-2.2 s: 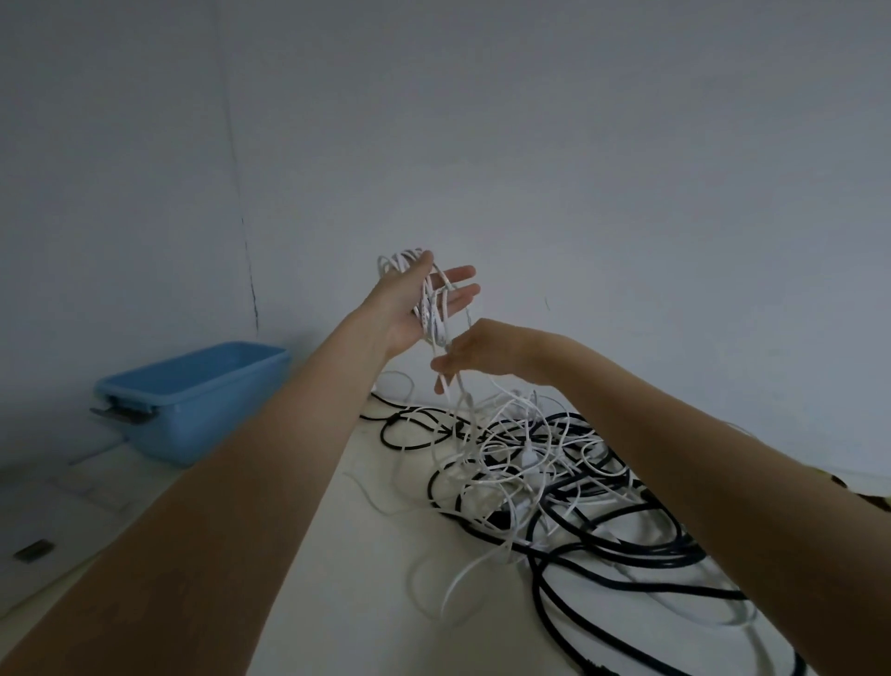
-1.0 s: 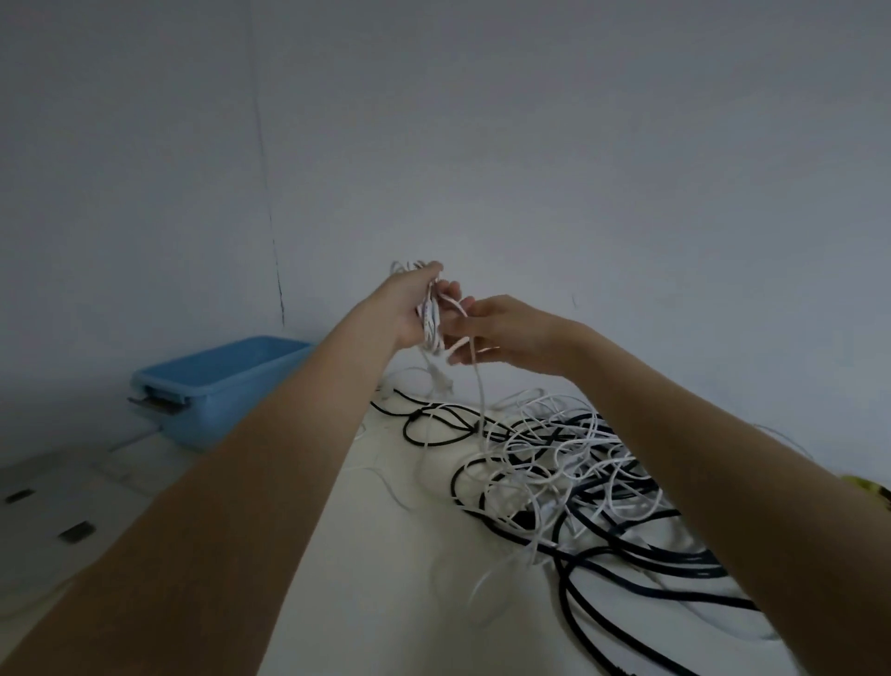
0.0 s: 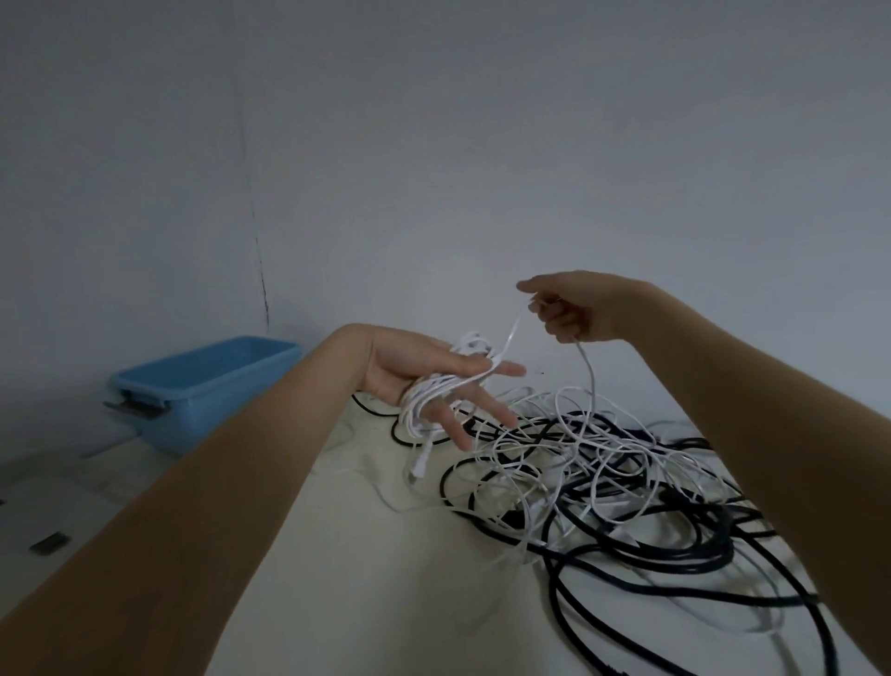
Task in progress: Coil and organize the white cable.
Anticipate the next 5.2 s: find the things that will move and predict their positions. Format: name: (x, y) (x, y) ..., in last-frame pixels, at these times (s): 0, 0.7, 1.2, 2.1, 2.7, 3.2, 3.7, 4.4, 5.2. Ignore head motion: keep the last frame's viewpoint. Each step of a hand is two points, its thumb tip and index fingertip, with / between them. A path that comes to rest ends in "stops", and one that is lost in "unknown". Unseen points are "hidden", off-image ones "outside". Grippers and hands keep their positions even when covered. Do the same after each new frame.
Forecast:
white extension cable: (443, 387) (412, 337) (412, 336) (443, 355) (456, 316) (476, 342) (472, 316) (438, 303) (430, 270)
left hand: (499, 358)/(535, 367) (438, 294)/(467, 293) (436, 292)/(464, 295) (432, 292)/(454, 331) (428, 255)/(450, 272) (528, 297)/(524, 343) (496, 254)/(516, 292) (413, 249)/(415, 253) (471, 239)/(482, 266)
right hand: (513, 294)/(541, 306) (535, 321)/(565, 315) (521, 279)/(551, 292) (467, 299)/(471, 311) (443, 360)/(450, 353) (488, 318)/(486, 335) (471, 298)/(454, 314) (444, 332)/(444, 325) (493, 334)/(472, 298)

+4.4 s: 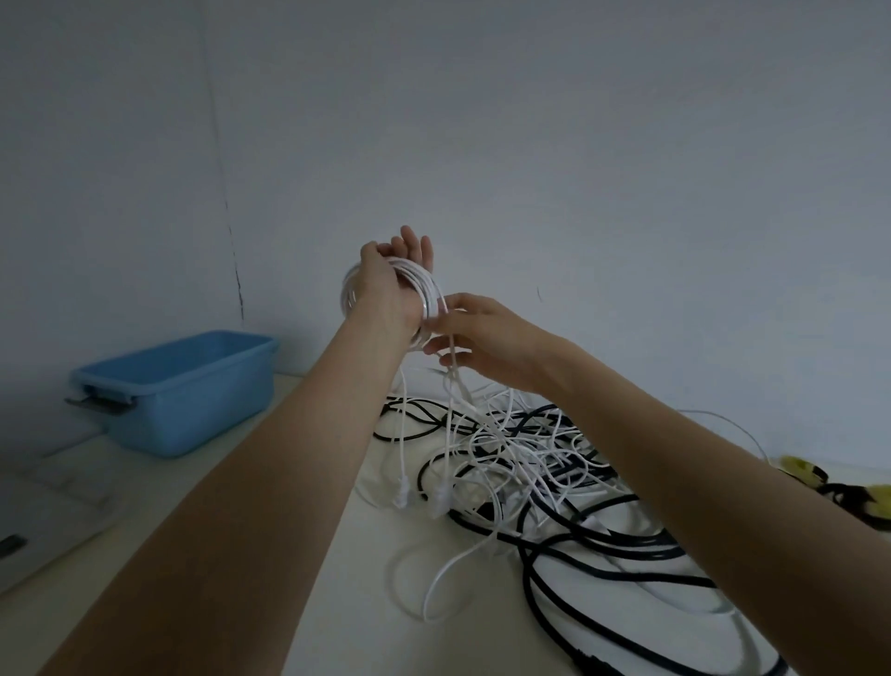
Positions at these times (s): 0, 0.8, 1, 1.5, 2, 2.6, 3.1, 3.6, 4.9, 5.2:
white extension cable: (415, 295) (407, 263) (381, 243) (382, 248) (460, 315) (430, 337) (418, 323) (444, 315) (431, 335) (425, 335)
left hand: (389, 242)/(391, 245) (447, 232)/(458, 259) (419, 210)/(427, 232) (438, 254)/(422, 288) (504, 348)/(488, 353) (464, 326)/(441, 328) (442, 312)/(440, 326) (491, 311)/(475, 331) (451, 340)/(439, 331) (470, 316)/(453, 319)
right hand: (420, 325)/(420, 318) (469, 327)/(450, 291) (465, 335)/(463, 356) (574, 298)/(555, 322) (509, 219)/(480, 243) (551, 296)/(530, 292) (480, 360)/(503, 350) (502, 310)/(499, 339) (450, 223)/(481, 250) (551, 221)/(559, 228)

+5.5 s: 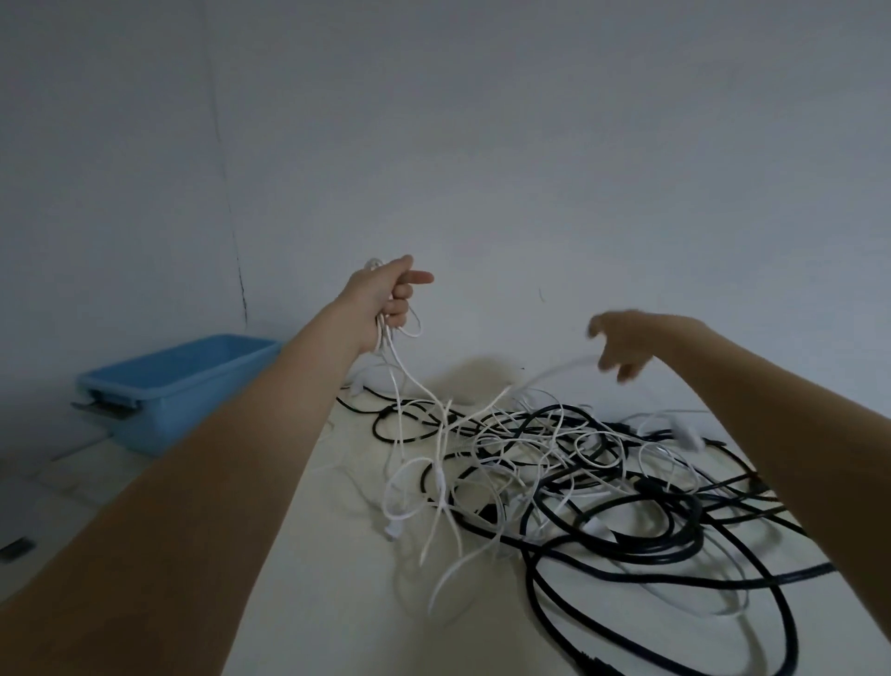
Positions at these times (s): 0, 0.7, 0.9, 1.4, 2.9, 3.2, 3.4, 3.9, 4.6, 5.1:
white extension cable: (390, 318) (394, 220) (428, 237) (439, 298) (489, 274) (470, 285) (468, 272) (488, 269) (413, 230) (455, 336)
left hand: (412, 259)/(430, 280) (369, 129)/(383, 162) (427, 151)/(424, 186) (451, 227)/(445, 263) (518, 204)/(561, 212) (511, 250)/(534, 204) (481, 239)/(521, 214) (497, 218)/(503, 242) (383, 157)/(397, 180) (510, 287)/(536, 315)
right hand: (603, 362)/(599, 345) (446, 277)/(448, 302) (426, 317)/(458, 364) (501, 244)/(474, 306) unknown

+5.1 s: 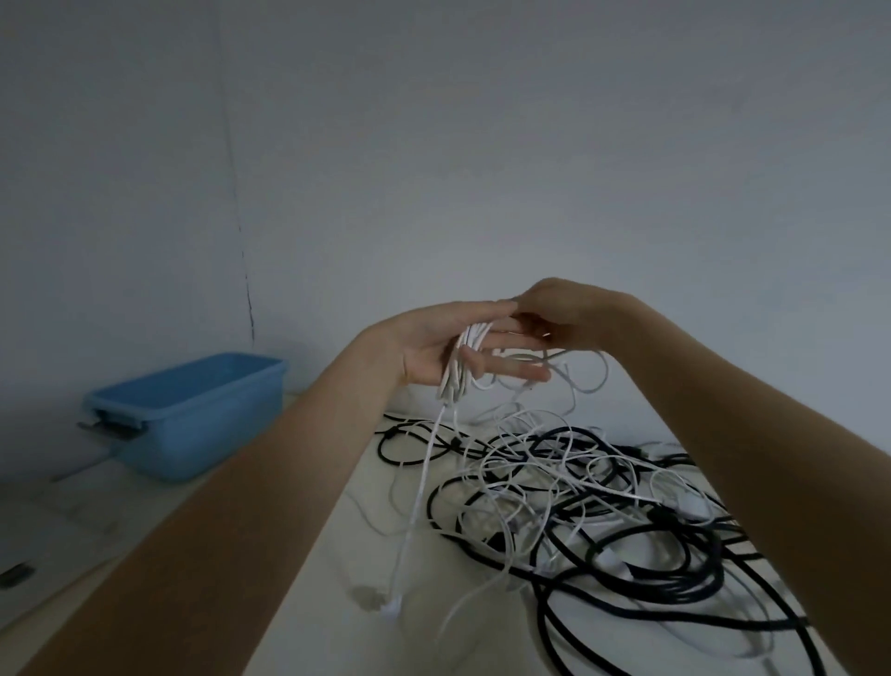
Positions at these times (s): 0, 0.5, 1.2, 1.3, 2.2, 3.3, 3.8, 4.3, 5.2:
white extension cable: (464, 360) (417, 336) (326, 285) (307, 293) (349, 258) (386, 331) (389, 330) (411, 293) (447, 280)
left hand: (520, 313)/(546, 340) (453, 292)/(456, 299) (356, 288)/(356, 245) (337, 296)/(346, 264) (379, 257)/(382, 216) (398, 311)/(407, 317) (410, 275)/(412, 295) (421, 236)/(419, 257) (433, 222)/(422, 241)
right hand: (507, 316)/(512, 327) (505, 354)/(503, 359) (568, 323)/(578, 346) (606, 335)/(614, 354) (461, 345)/(452, 396) (524, 338)/(543, 357) (550, 318)/(545, 310) (466, 331)/(464, 350) (471, 305)/(472, 338)

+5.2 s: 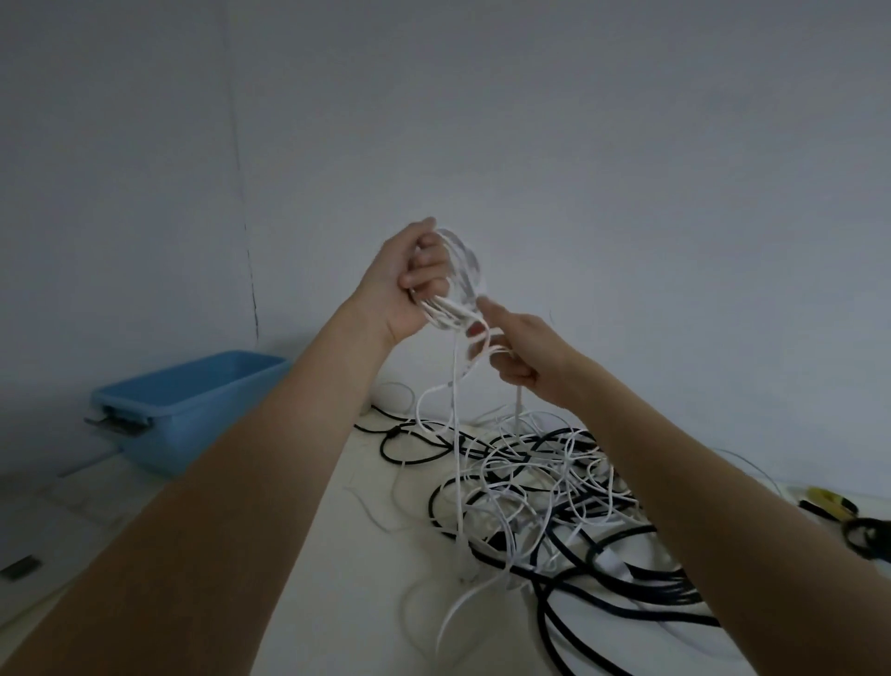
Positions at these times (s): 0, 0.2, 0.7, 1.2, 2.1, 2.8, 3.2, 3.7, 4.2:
white extension cable: (451, 282) (406, 255) (430, 278) (413, 271) (443, 384) (409, 288) (469, 362) (411, 369) (399, 295)
left hand: (438, 224)/(428, 242) (378, 195)/(399, 194) (422, 220)/(453, 231) (405, 207)/(441, 220) (499, 342)/(510, 390) (386, 224)/(443, 242) (506, 319)/(556, 365) (433, 320)/(445, 354) (370, 240)/(418, 254)
right hand: (474, 306)/(475, 338) (503, 361)/(545, 387) (436, 324)/(425, 365) (460, 351)/(438, 367) (509, 329)/(528, 315) (428, 352)/(480, 400) (503, 383)/(504, 390) (491, 289)/(503, 306) (424, 349)/(454, 384)

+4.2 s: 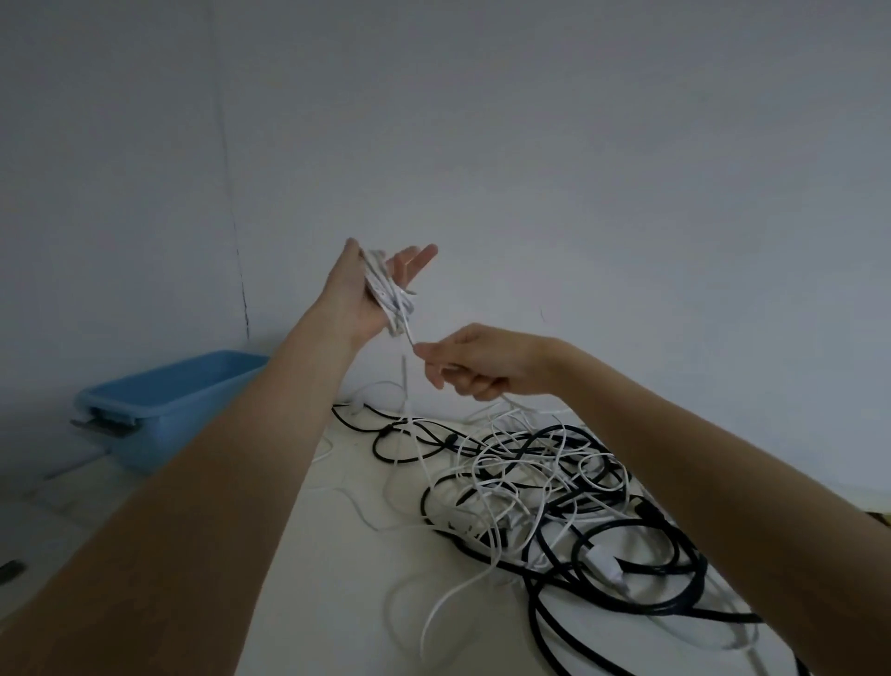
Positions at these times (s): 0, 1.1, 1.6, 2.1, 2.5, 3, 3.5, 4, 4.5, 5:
white extension cable: (388, 293) (431, 288) (471, 329) (462, 307) (473, 287) (502, 306) (479, 325) (488, 319) (500, 332) (537, 309)
left hand: (360, 238)/(408, 252) (415, 242)/(452, 258) (494, 273)/(542, 319) (475, 269)/(491, 273) (452, 286)/(482, 328) (469, 336)/(496, 372) (469, 314)/(474, 320) (493, 260)/(483, 284) (528, 271)/(523, 287) (488, 269)/(509, 286)
right hand: (414, 347)/(444, 381) (442, 299)/(458, 338) (479, 407)/(491, 392) (477, 317)/(473, 326) (498, 273)/(505, 271) (521, 277)/(521, 269) (507, 332)/(475, 316) (513, 343)/(516, 310) (504, 336)/(508, 345) (540, 293)/(559, 303)

